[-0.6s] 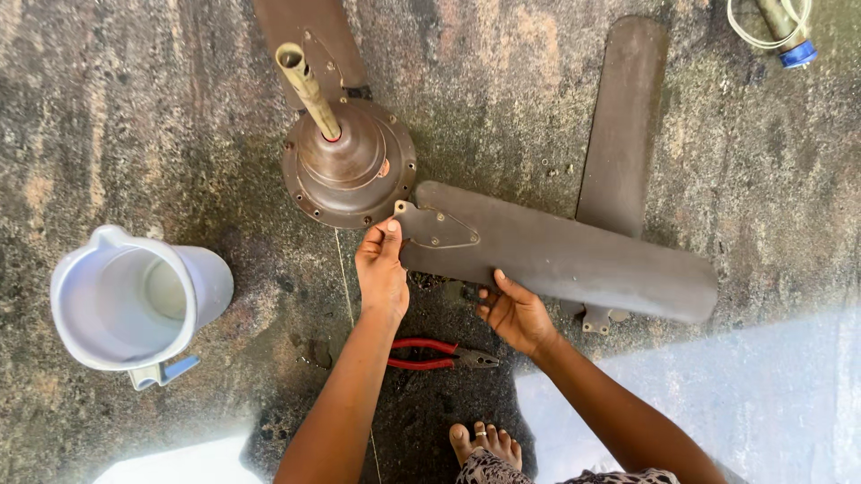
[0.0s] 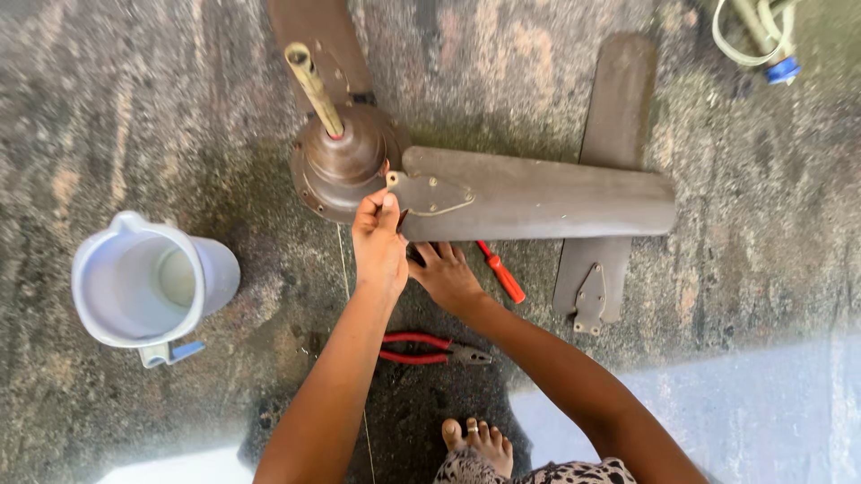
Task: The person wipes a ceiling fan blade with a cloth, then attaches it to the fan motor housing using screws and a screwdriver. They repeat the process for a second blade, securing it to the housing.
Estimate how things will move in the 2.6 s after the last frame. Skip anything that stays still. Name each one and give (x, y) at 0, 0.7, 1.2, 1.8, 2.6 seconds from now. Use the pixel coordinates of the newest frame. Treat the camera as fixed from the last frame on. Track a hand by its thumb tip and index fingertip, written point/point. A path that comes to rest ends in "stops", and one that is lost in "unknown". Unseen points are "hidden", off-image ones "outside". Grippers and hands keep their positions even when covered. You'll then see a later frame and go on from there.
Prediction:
brown ceiling fan blade: (533, 196) (542, 243) (440, 258) (414, 245) (385, 241)
small dark patterned cloth: hidden (593, 192) (465, 194) (257, 187) (205, 212)
left hand: (390, 198)/(395, 196) (421, 263)/(430, 254) (292, 283)/(314, 279) (314, 258)/(329, 247) (298, 258)/(309, 245)
right hand: (419, 279)/(411, 261) (586, 202)/(594, 185) (450, 201)/(448, 186) (274, 216)/(256, 192) (191, 211)/(184, 191)

